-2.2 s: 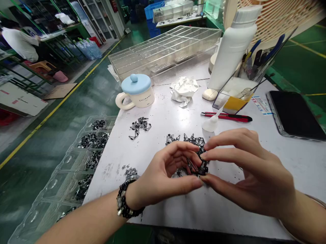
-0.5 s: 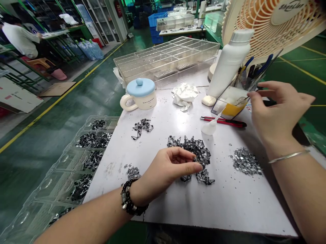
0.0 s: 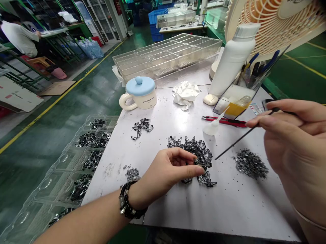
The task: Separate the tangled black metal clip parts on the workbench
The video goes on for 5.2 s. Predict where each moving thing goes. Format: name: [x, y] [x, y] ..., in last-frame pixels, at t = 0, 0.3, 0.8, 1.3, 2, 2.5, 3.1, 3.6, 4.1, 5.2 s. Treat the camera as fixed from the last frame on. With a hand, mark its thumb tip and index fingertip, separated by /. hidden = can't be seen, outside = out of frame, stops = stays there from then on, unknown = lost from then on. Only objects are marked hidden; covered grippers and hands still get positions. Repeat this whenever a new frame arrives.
thin dark metal rod tool: [247, 134] [242, 137] [261, 99] [275, 69] [279, 65] stops
black metal clip part: [200, 163] [201, 163] [201, 163] [201, 165] [204, 164] [203, 171] [203, 172] [203, 171] [195, 171] hidden
left hand: [207, 171]/[196, 162] [207, 171]/[195, 162] [207, 172]/[196, 162] [208, 174]/[197, 163] [202, 181]/[197, 152] [202, 169]/[199, 175] [203, 171]/[199, 174] [202, 170]/[199, 173] [194, 158]/[199, 167] [153, 128]/[155, 125]
right hand: [258, 119]/[271, 101] [250, 124]/[262, 108] unknown

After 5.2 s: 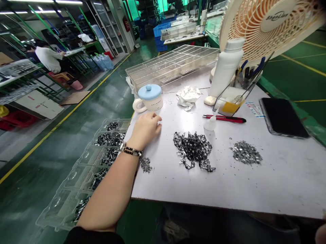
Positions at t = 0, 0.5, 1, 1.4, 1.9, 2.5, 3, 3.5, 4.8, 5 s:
small translucent glue bottle: [210, 124] [210, 124] [210, 124] [210, 124] [210, 124] [216, 117] [254, 112] [241, 124] [249, 123] [250, 122]
black metal clip part: hidden hidden hidden [189, 140] [193, 140] [196, 148] [199, 152] [201, 155] stops
left hand: [160, 125]/[162, 123] [148, 132]/[144, 129] [166, 135]/[163, 134] [188, 147]/[185, 138] [192, 146]/[190, 135] [197, 153]/[194, 144] [201, 159]/[197, 148] [202, 162]/[199, 150] stops

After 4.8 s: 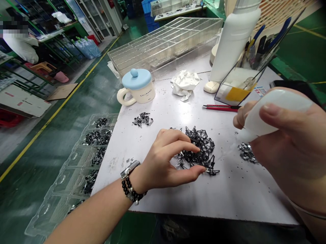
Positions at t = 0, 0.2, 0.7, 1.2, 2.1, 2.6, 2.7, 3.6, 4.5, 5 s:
small translucent glue bottle: [273, 114] [273, 113] [236, 101] [215, 113] stops
black metal clip part: [203, 160] [203, 160] [203, 161] hidden hidden [240, 217] [228, 198] [205, 163] [198, 156] [197, 156]
tiny silver metal piece: hidden hidden hidden hidden hidden [225, 127] [229, 130] [221, 122] [200, 153] hidden
left hand: [207, 170]/[200, 153] [206, 170]/[200, 153] [205, 171]/[200, 154] outside/[235, 230] outside [245, 236]/[231, 196] [233, 210]/[223, 182] [204, 166]/[199, 154] [195, 155]/[190, 150] [196, 156]/[190, 150]
right hand: [257, 108]/[246, 122] [254, 108]/[245, 121] [232, 100]/[247, 100] [215, 114]/[223, 104] [125, 157]/[131, 152] [225, 131]/[229, 124] [228, 134]/[234, 128] [223, 125]/[223, 119] [202, 154]/[202, 153] [199, 155]/[200, 154]

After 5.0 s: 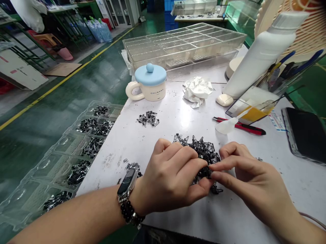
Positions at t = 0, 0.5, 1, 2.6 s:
black metal clip part: [209, 174] [208, 174] [209, 174] [219, 171]
left hand: [207, 174]/[201, 166] [209, 175]/[202, 168] [210, 176]/[202, 168] [214, 179]/[211, 164]
right hand: [211, 173]/[211, 172] [210, 172]/[211, 171] [213, 174]/[210, 172] [221, 177]/[223, 161]

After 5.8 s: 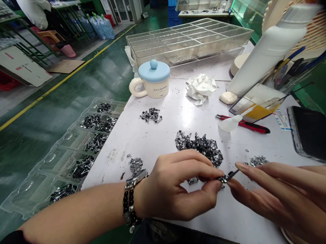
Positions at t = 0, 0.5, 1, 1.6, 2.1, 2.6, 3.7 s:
black metal clip part: [228, 177] [229, 178] [224, 169] [224, 171] [230, 181] [223, 186] [224, 190]
left hand: [220, 184]/[228, 179] [220, 187]/[231, 185] [222, 174]/[218, 175] [228, 188]/[218, 161] [227, 191]/[226, 170] [220, 193]/[226, 176] [226, 198]/[228, 183]

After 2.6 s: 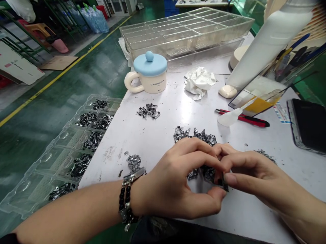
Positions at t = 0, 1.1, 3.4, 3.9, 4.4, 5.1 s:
black metal clip part: [223, 182] [224, 185] [223, 181] [223, 181] [228, 176] [223, 163]
left hand: [220, 189]/[226, 171] [227, 194]/[228, 178] [224, 187]/[214, 170] [223, 186]/[216, 170] [219, 181]/[231, 168] [214, 170]/[226, 155]

